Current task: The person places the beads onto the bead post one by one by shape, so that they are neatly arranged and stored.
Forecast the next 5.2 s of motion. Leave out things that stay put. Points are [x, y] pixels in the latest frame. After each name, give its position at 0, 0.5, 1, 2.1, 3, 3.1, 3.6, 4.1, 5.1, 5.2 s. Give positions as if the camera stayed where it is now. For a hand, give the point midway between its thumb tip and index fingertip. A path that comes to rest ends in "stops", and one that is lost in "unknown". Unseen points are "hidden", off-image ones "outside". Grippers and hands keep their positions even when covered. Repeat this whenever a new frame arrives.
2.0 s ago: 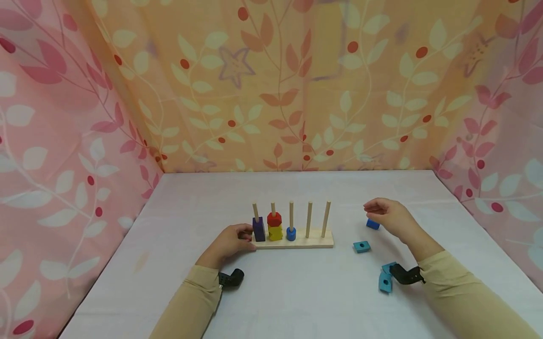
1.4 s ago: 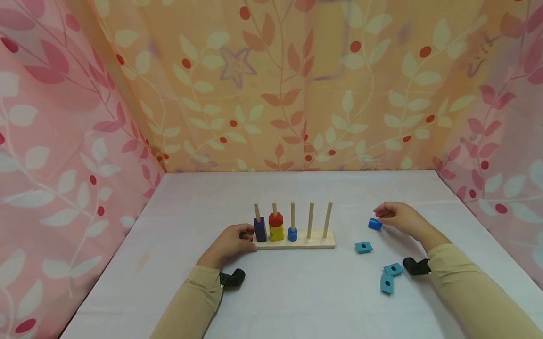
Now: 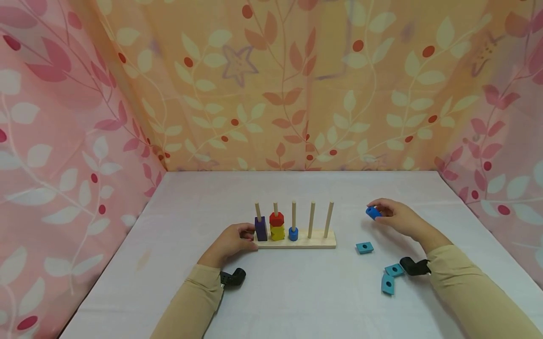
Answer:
blue cylindrical bead: [372, 213] [360, 201] [338, 190] [297, 197] [294, 206] [294, 209] [294, 221] stops
right hand: [371, 214] [357, 202] [334, 191] [293, 197] [296, 203] [296, 206] [294, 223] [294, 228] [309, 225] [313, 226]

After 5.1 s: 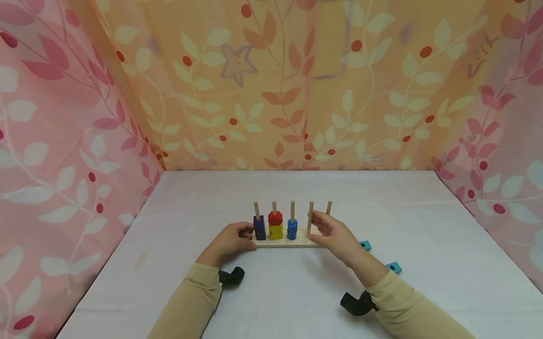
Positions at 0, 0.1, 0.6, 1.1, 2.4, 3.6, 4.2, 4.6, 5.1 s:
teal half-round bead: [365, 246] [365, 246] [365, 246] [365, 246] [360, 230] [319, 194] [311, 201] [311, 206] [309, 222]
right hand: [308, 224] [311, 225] [345, 228] [362, 237] [361, 232] [320, 196] [312, 203] [314, 208] [311, 223]

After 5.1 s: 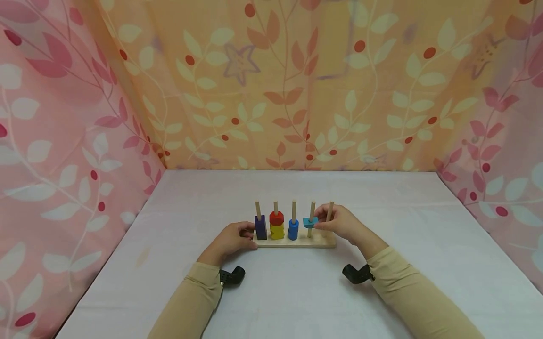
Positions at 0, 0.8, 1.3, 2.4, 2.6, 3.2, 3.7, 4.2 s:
teal half-round bead: [311, 222] [309, 234] stops
teal half-round bead: [392, 270] [392, 270] [392, 270] [392, 270] [392, 270] [393, 268] [386, 250] [369, 210]
right hand: [313, 224] [313, 236] [321, 229] [384, 255] [390, 264] [392, 271] [386, 254] [367, 214]

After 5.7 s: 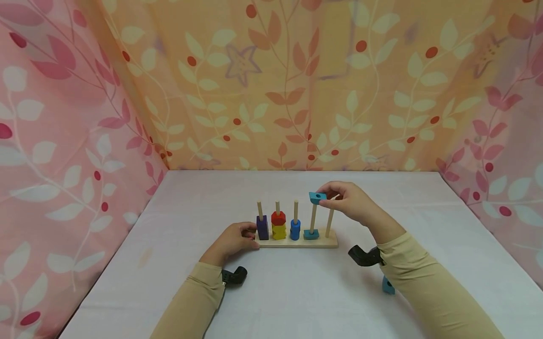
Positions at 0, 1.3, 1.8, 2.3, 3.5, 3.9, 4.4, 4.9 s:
teal half-round bead: [317, 197] [312, 224] [311, 229] stops
teal half-round bead: [388, 286] [388, 286] [388, 286] [388, 286] [391, 285] [389, 284] [372, 232] [343, 188]
right hand: [316, 200] [315, 227] [315, 232] [336, 229] [389, 288] [392, 288] [373, 237] [343, 193]

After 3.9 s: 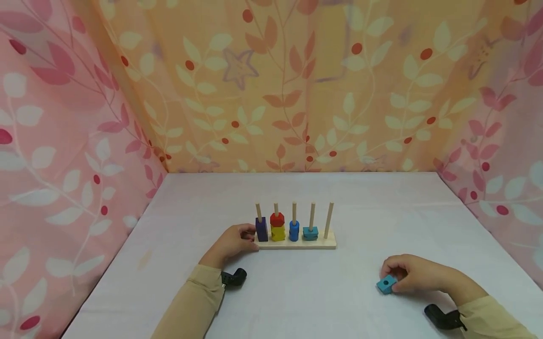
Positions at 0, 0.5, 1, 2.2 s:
teal half-round bead: [387, 283] [369, 232] [340, 189] [313, 206]
right hand: [390, 288] [371, 237] [340, 194] [313, 210]

